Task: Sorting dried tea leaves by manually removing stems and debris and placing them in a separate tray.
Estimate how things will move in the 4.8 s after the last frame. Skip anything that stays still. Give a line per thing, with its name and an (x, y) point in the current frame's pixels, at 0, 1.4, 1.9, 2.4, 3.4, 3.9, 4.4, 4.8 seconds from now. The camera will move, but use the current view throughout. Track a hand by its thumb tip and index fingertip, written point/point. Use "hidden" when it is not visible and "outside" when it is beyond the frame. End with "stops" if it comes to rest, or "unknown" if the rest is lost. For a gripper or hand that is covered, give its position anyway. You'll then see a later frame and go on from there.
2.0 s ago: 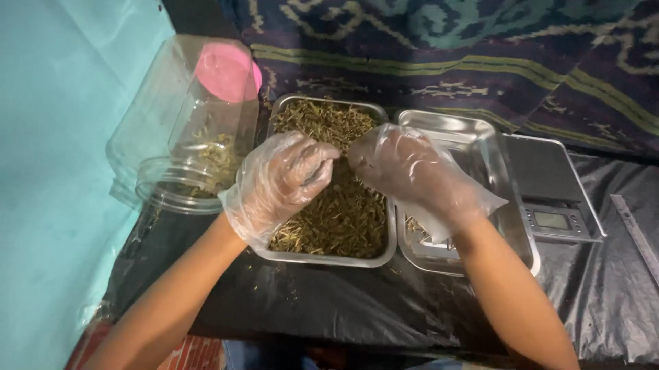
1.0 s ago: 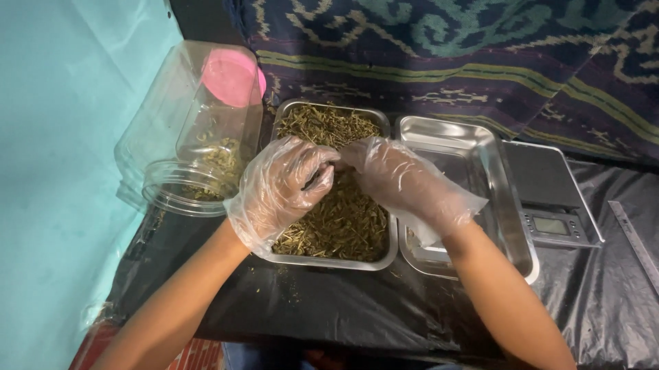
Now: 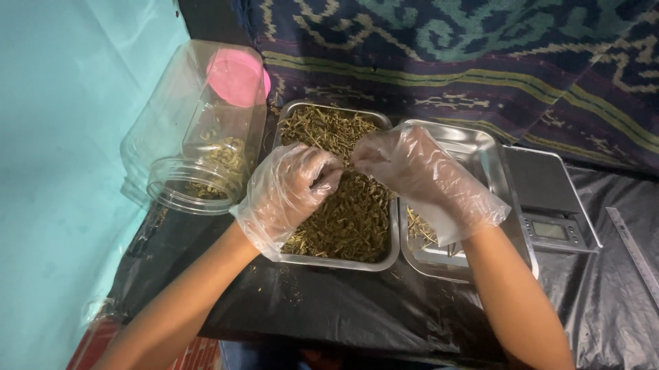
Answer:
small dried tea leaf sprig: (347, 165) (274, 222) hidden hidden hidden hidden hidden hidden
left hand: (348, 176)/(333, 169) (261, 239)/(267, 228) (206, 200)/(202, 202) (201, 218)/(201, 212) (349, 177)/(330, 172) (336, 172)/(339, 176) (335, 171)/(336, 186) (356, 189)/(343, 184)
right hand: (346, 166)/(345, 168) (391, 145)/(390, 163) (374, 156)/(376, 155) (349, 195)/(352, 197) (377, 173)/(371, 173) (454, 165)/(437, 163) (356, 186)/(355, 180) (372, 168)/(368, 172)

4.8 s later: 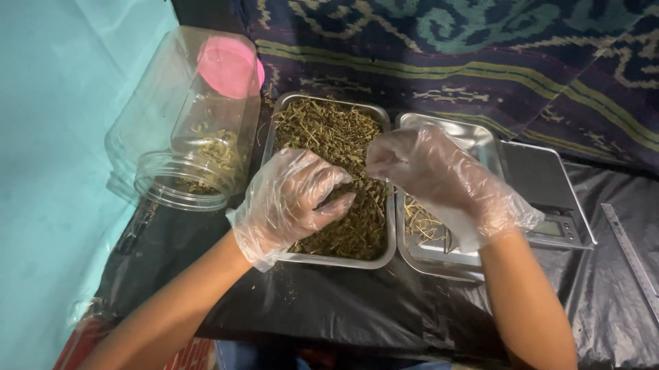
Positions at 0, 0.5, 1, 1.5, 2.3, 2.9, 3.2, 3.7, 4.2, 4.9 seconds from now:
left hand: (354, 185)/(341, 180) (338, 175)/(337, 176) (343, 176)/(333, 184) (339, 174)/(335, 179) (344, 172)/(337, 181) (342, 170)/(337, 178) (346, 169)/(337, 177) (340, 168)/(336, 175) (365, 182)/(355, 165) (347, 189)/(342, 174)
right hand: (371, 164)/(366, 167) (426, 154)/(435, 178) (413, 145)/(410, 134) (396, 146)/(393, 143) (387, 160)/(414, 158) (444, 140)/(475, 144) (394, 152)/(431, 164) (380, 153)/(386, 157) (345, 166)/(348, 158) (338, 197)/(330, 170)

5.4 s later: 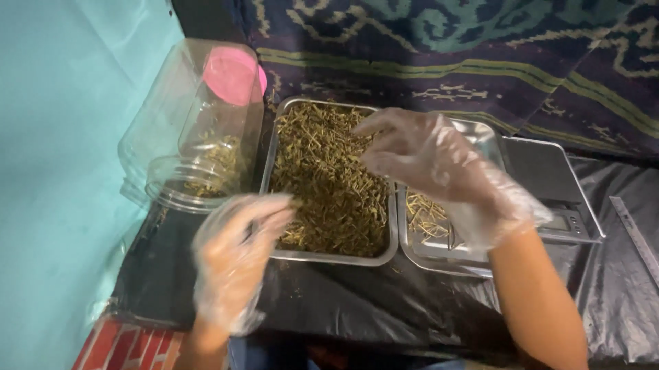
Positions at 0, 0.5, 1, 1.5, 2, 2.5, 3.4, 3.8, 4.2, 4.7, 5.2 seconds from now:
small dried tea leaf sprig: hidden hidden (335, 193) (340, 191) (340, 196) (336, 200) (220, 200) hidden hidden hidden hidden
left hand: (291, 211)/(286, 200) (217, 195)/(210, 194) (248, 230)/(241, 217) (344, 208)/(329, 185) (328, 210)/(330, 203) (329, 208)/(329, 203) (217, 207)/(209, 201) (197, 186)/(202, 179) (216, 220)/(212, 213) (342, 226)/(339, 216) (216, 203)/(208, 204)
right hand: (360, 164)/(351, 142) (356, 212)/(342, 187) (341, 193)/(338, 199) (345, 189)/(335, 196) (349, 198)/(342, 192) (335, 197)/(339, 203) (368, 185)/(365, 183) (375, 200)/(374, 197) (350, 243)/(349, 232) (352, 221)/(353, 218) (369, 207)/(387, 202)

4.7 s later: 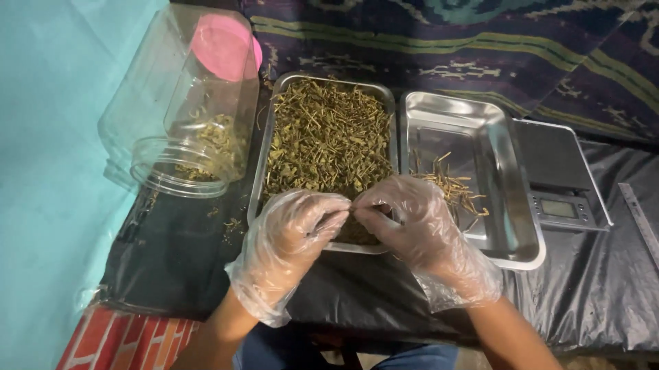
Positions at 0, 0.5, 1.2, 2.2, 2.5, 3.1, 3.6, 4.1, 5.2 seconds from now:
left hand: (345, 215)/(342, 204) (208, 189)/(200, 190) (262, 176)/(268, 170) (346, 208)/(358, 172) (348, 211)/(346, 178) (348, 198)/(345, 185) (305, 204)/(306, 195) (190, 179)/(186, 192) (325, 147)/(321, 135)
right hand: (355, 209)/(356, 206) (374, 195)/(395, 190) (334, 206)/(334, 191) (349, 185)/(350, 193) (346, 194)/(348, 197) (387, 202)/(376, 186) (350, 203)/(341, 204) (358, 184)/(340, 188) (311, 174)/(320, 155)

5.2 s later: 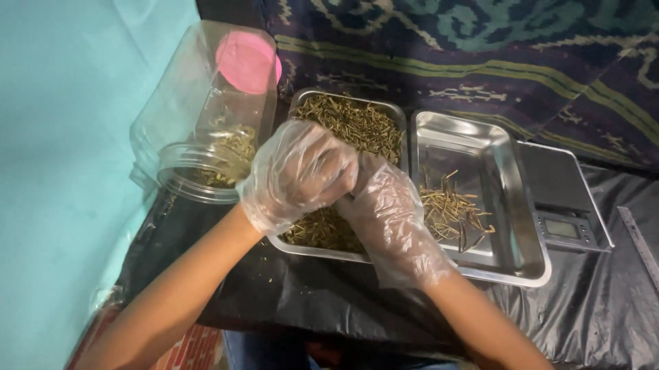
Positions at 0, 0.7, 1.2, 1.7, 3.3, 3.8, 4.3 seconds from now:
thin dried tea stem: hidden hidden hidden hidden (372, 207) (400, 183) hidden
left hand: (346, 164)/(344, 152) (364, 189)/(371, 170) (344, 196)/(350, 189) (217, 184)/(215, 168) (383, 200)/(375, 183) (374, 190)/(357, 185) (392, 210)/(390, 200)
right hand: (331, 189)/(340, 171) (370, 187)/(369, 183) (377, 173)/(375, 180) (383, 167)/(375, 181) (384, 190)/(382, 191) (404, 172)/(401, 179) (376, 197)/(374, 203)

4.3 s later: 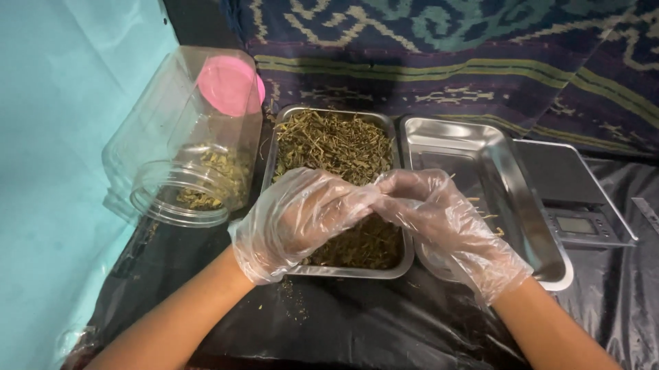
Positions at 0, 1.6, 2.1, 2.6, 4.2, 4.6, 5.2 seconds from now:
left hand: (378, 203)/(374, 191) (294, 157)/(323, 157) (323, 213)/(339, 186) (317, 201)/(336, 183) (327, 202)/(353, 198) (336, 191)/(352, 201) (336, 202)/(354, 202)
right hand: (363, 195)/(362, 204) (368, 213)/(368, 211) (413, 193)/(445, 176) (485, 188)/(478, 184) (358, 239)/(362, 230) (424, 215)/(406, 215) (359, 236)/(356, 235)

